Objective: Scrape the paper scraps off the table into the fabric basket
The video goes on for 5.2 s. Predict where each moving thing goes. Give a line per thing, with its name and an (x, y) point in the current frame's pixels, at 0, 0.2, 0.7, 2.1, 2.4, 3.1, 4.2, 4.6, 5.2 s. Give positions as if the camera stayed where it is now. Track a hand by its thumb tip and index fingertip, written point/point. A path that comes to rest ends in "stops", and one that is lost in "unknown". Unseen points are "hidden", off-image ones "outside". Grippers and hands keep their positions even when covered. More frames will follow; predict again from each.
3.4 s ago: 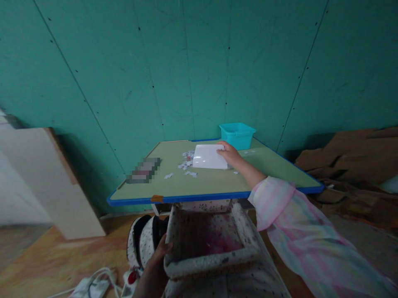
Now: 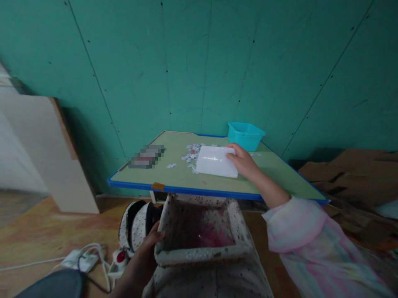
white scraper card: (216, 161) (208, 160) (213, 159) (212, 164) (217, 163) (213, 168) (207, 171) (204, 173) (196, 187)
pile of paper scraps: (192, 155) (187, 156) (189, 155) (191, 153) (191, 155) (197, 152) (207, 153) stops
left hand: (167, 232)/(172, 217) (166, 232)/(169, 219) (165, 231)/(169, 218) (165, 231)/(167, 216) (164, 230)/(166, 216) stops
right hand: (227, 155)/(224, 149) (219, 154)/(216, 148) (223, 155)/(221, 148) (223, 159)/(221, 152) (227, 158)/(226, 151) (223, 162)/(222, 156) (217, 165)/(216, 159) (215, 166)/(213, 159) (211, 187)/(204, 178)

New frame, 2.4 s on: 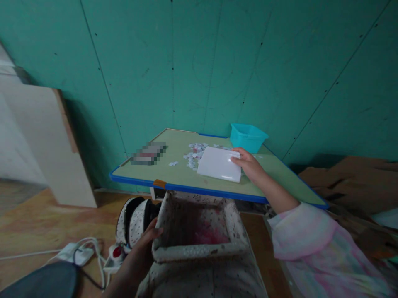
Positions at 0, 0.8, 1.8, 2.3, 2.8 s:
white scraper card: (220, 164) (215, 168) (209, 171) (206, 173) (198, 187)
pile of paper scraps: (195, 154) (201, 151) (211, 153) stops
right hand: (230, 159)/(229, 152) (226, 163)/(225, 157) (219, 166)/(219, 160) (218, 167)/(216, 159) (213, 188)/(207, 178)

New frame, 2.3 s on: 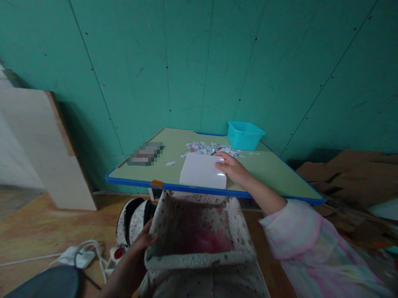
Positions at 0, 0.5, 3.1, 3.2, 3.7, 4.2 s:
white scraper card: (203, 171) (195, 186) (233, 171) (229, 172) (224, 166) (227, 175)
right hand: (214, 165)/(213, 158) (210, 186)/(203, 177) (252, 172)/(248, 170) (248, 172)/(244, 170) (242, 167)/(236, 164) (244, 175)/(239, 173)

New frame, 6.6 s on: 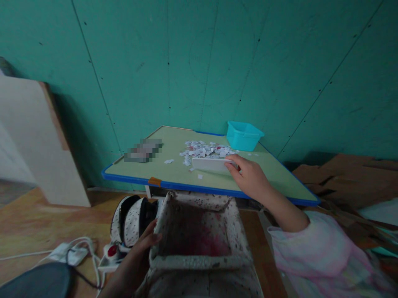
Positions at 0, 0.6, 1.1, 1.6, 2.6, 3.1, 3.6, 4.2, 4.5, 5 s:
white scraper card: (211, 165) (222, 170) (216, 169) (215, 175) (220, 160) (213, 162) (236, 166) (205, 167) (204, 168) (200, 169)
patterned fabric basket: (199, 233) (198, 232) hidden hidden (198, 232) (187, 225) (186, 225) (186, 225) (184, 220) (186, 221)
right hand: (229, 164)/(224, 160) (238, 170)/(233, 166) (232, 171)/(229, 167) (228, 172)/(230, 165) (233, 156)/(234, 151) (226, 157)/(225, 154) (248, 161)/(248, 159) (218, 162)/(219, 160) (215, 162)/(216, 159) (212, 162)/(212, 159)

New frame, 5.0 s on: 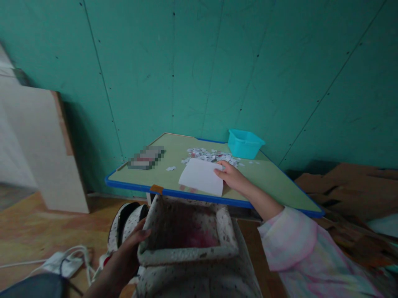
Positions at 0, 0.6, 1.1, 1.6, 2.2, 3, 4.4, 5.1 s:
white scraper card: (201, 177) (197, 174) (193, 175) (191, 177) (194, 179) (226, 189) (227, 147) (238, 159)
patterned fabric basket: (187, 231) (188, 233) (189, 234) (189, 233) (190, 232) (201, 237) (206, 247) (201, 243)
left hand: (153, 229)/(157, 213) (154, 236)/(157, 218) (154, 234)/(157, 217) (153, 232)/(156, 216) (154, 234)/(157, 216) (163, 242)/(169, 226) (167, 239)/(173, 232) (164, 240)/(169, 240)
right hand: (213, 171)/(213, 167) (208, 169)/(208, 164) (204, 169)/(204, 165) (202, 170)/(203, 166) (207, 172)/(206, 167) (238, 195)/(235, 191) (239, 139)/(235, 142) (243, 149)/(242, 149)

